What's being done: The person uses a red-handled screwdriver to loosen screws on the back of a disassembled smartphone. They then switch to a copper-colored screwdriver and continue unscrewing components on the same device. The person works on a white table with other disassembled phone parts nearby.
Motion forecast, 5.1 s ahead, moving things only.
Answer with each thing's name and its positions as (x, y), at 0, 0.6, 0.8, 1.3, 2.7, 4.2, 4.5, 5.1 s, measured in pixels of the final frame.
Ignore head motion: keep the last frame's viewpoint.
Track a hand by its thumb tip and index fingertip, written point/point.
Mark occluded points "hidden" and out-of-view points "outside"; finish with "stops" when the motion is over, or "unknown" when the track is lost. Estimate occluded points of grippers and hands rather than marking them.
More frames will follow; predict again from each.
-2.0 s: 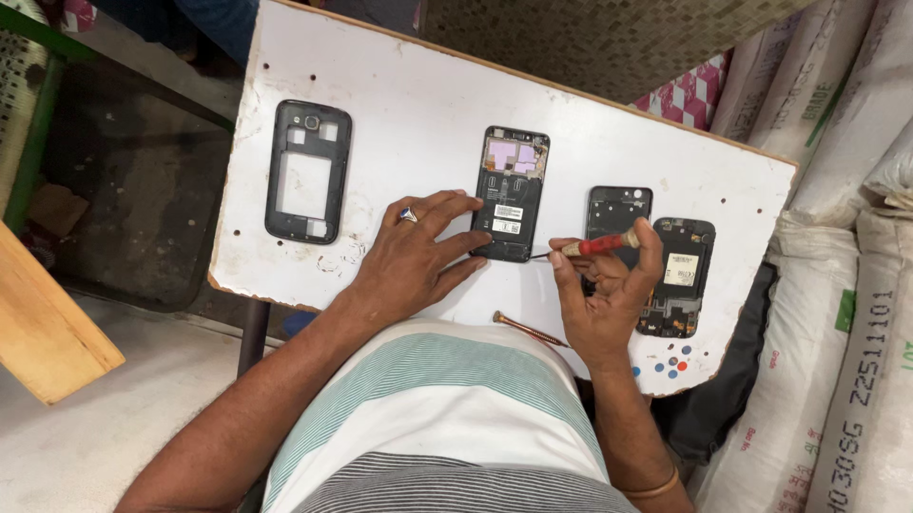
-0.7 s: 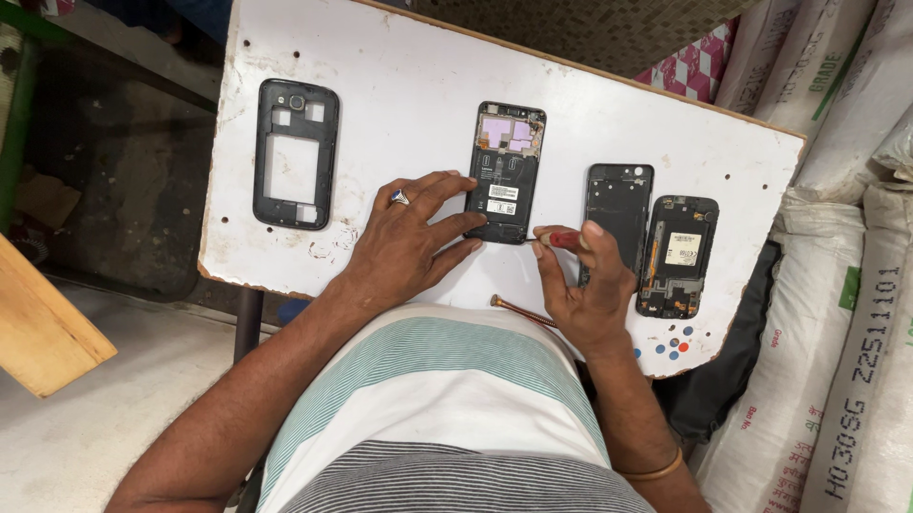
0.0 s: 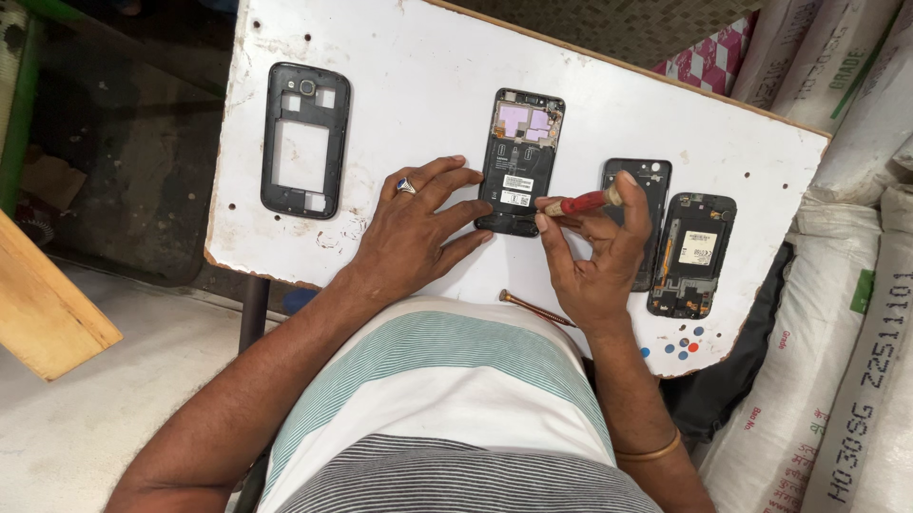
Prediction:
red-handled screwdriver: (576, 204) (575, 204) (572, 205) (560, 209) (561, 213) (499, 242) (506, 246) (510, 254)
opened smartphone with purple patches: (519, 162) (518, 163) (520, 163) (519, 163) (517, 165) (495, 204) (506, 198) (505, 198)
left hand: (486, 244)/(484, 218) (485, 244)/(483, 220) (485, 244)/(483, 219) (485, 243)/(482, 219) (484, 246)/(480, 223) (489, 253)/(484, 250) (498, 252)/(495, 246) (495, 255)/(496, 245)
right hand: (544, 218)/(618, 175) (545, 217)/(616, 176) (543, 215)/(614, 177) (535, 213)/(592, 184) (539, 219)/(591, 190) outside outside outside

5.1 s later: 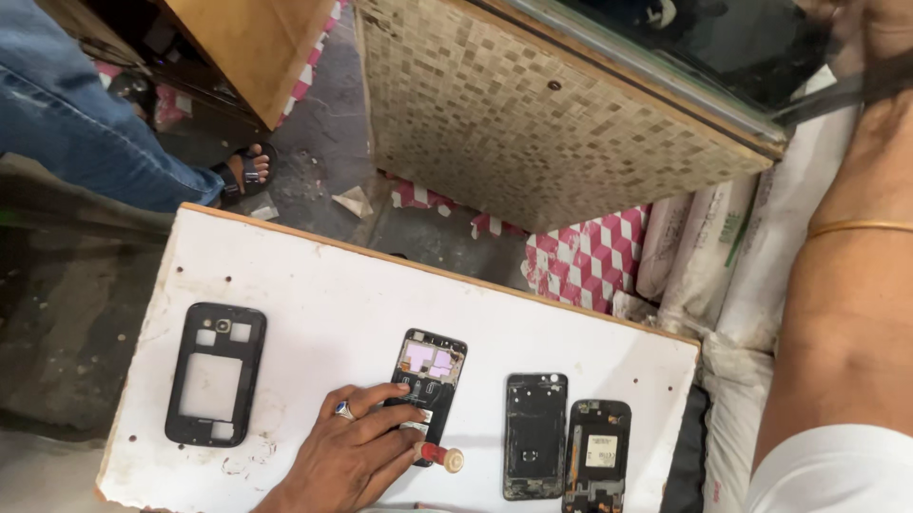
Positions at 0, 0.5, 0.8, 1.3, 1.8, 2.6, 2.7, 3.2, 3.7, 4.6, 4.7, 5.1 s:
red-handled screwdriver: (432, 453) (442, 437) (440, 431) (425, 389) outside outside outside (444, 474) (436, 466) stops
opened smartphone with purple patches: (425, 393) (426, 384) (424, 380) (408, 373) (508, 468) outside (505, 481) (397, 427) (387, 430) (398, 428) stops
left hand: (417, 457)/(418, 443) (420, 448)/(419, 434) (419, 441)/(418, 428) (414, 421)/(411, 410) outside/(499, 508) outside outside (384, 500)/(378, 471) (376, 506)/(371, 462) (372, 503)/(368, 468) stops
right hand: outside/(797, 17) (844, 18)/(816, 23) (849, 30)/(827, 27) (796, 146)/(771, 141) outside/(518, 508) outside outside (419, 482)/(471, 448) (412, 471)/(464, 449) (419, 466)/(474, 444) stops

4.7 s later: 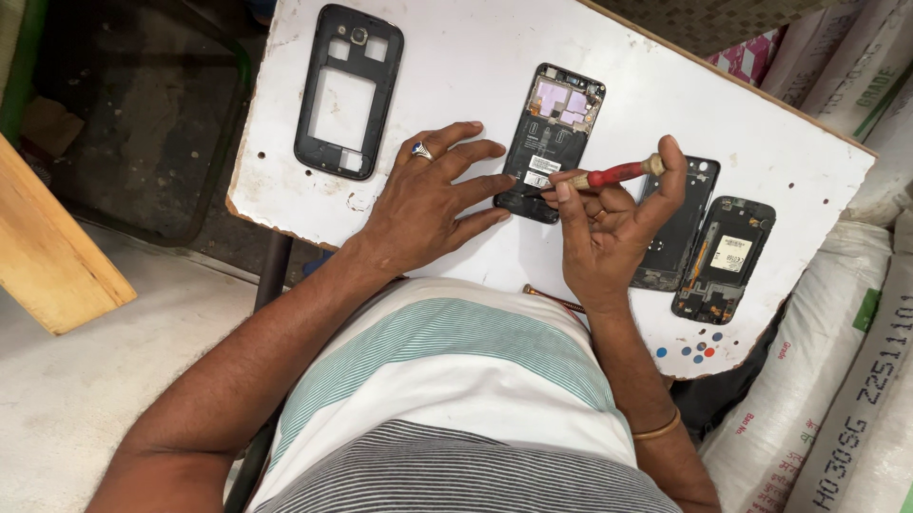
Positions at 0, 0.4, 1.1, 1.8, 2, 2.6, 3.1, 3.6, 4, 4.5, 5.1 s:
red-handled screwdriver: (603, 177) (599, 178) (548, 190) (564, 175) (567, 175) (553, 185) (598, 173) (608, 183) (609, 184) (585, 189) (576, 201)
right hand: (571, 185)/(661, 151) (568, 187)/(654, 153) (525, 195)/(570, 171) (535, 189)/(599, 138) (540, 187)/(603, 138) (531, 193)/(584, 146) (577, 191)/(646, 143) (575, 199)/(659, 157) (573, 202)/(660, 160) (559, 200)/(612, 159) (554, 209)/(598, 178)

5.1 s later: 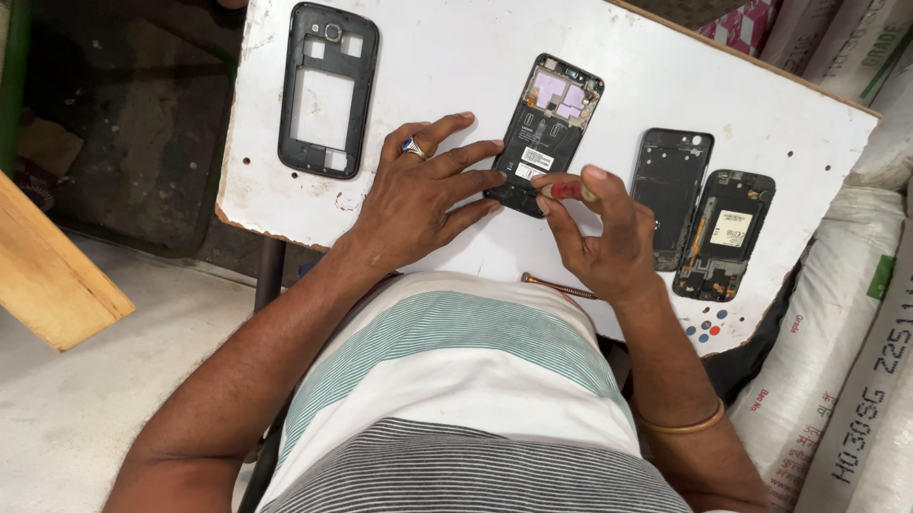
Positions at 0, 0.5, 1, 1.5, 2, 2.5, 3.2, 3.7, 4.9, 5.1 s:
red-handled screwdriver: (562, 190) (636, 184) (628, 183) (629, 179) (672, 171) (709, 176) outside (884, 169) stops
copper-colored screwdriver: (561, 288) (561, 288) (561, 288) (561, 288) (561, 288) (561, 288) (561, 288) (561, 288) (623, 212) (618, 199)
right hand: (544, 199)/(584, 165) (600, 200)/(688, 156) (592, 198)/(681, 153) (594, 195)/(683, 149) (659, 186)/(724, 124) (679, 200)/(778, 146) (879, 193)/outside (635, 254)/(640, 251) (602, 219)/(645, 173) (598, 202)/(670, 159)

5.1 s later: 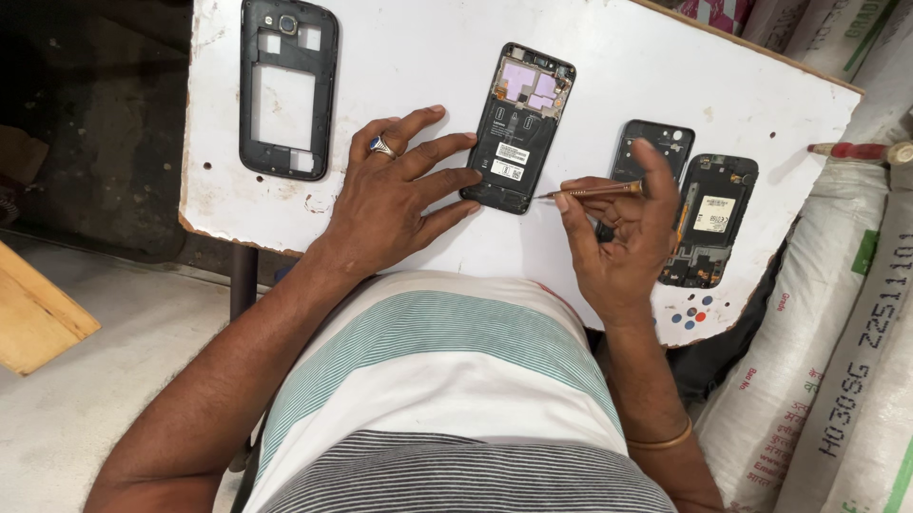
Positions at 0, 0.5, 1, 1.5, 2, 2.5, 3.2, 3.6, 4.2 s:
copper-colored screwdriver: (592, 191) (581, 192) (573, 193) (567, 194) (568, 198) (575, 192) (567, 187) (567, 191) (590, 206)
right hand: (568, 196)/(637, 149) (557, 196)/(625, 143) (549, 197)/(597, 149) (541, 200)/(586, 151) (542, 200)/(577, 160) (546, 200)/(597, 152) (541, 194)/(594, 166) (541, 202)/(594, 175) (563, 208)/(616, 209)

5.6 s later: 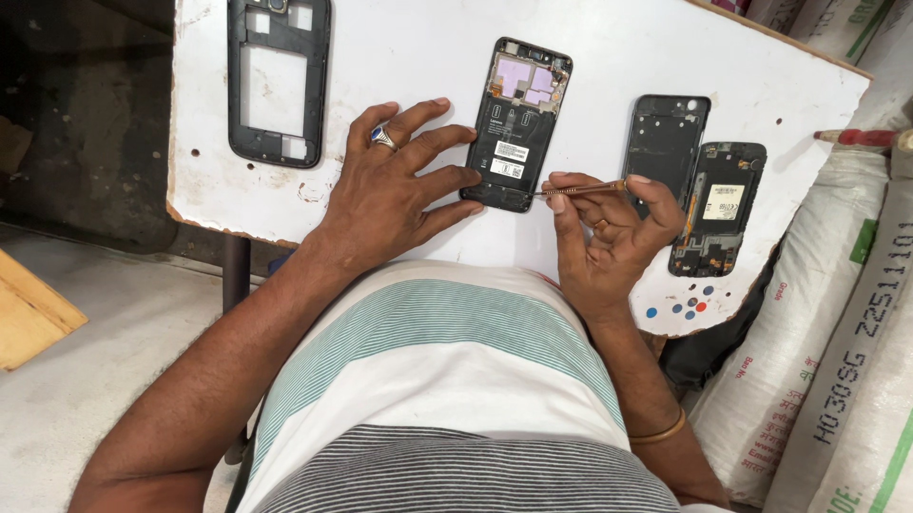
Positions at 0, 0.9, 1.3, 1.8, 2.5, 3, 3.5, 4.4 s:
copper-colored screwdriver: (583, 190) (580, 188) (570, 196) (569, 191) (566, 190) (568, 190) (562, 192) (560, 184)
right hand: (562, 197)/(626, 179) (557, 196)/(620, 175) (542, 204)/(600, 191) (549, 201)/(605, 184) (540, 198)/(596, 181) (538, 197)/(601, 179) (530, 208)/(590, 189) (533, 203)/(589, 176)

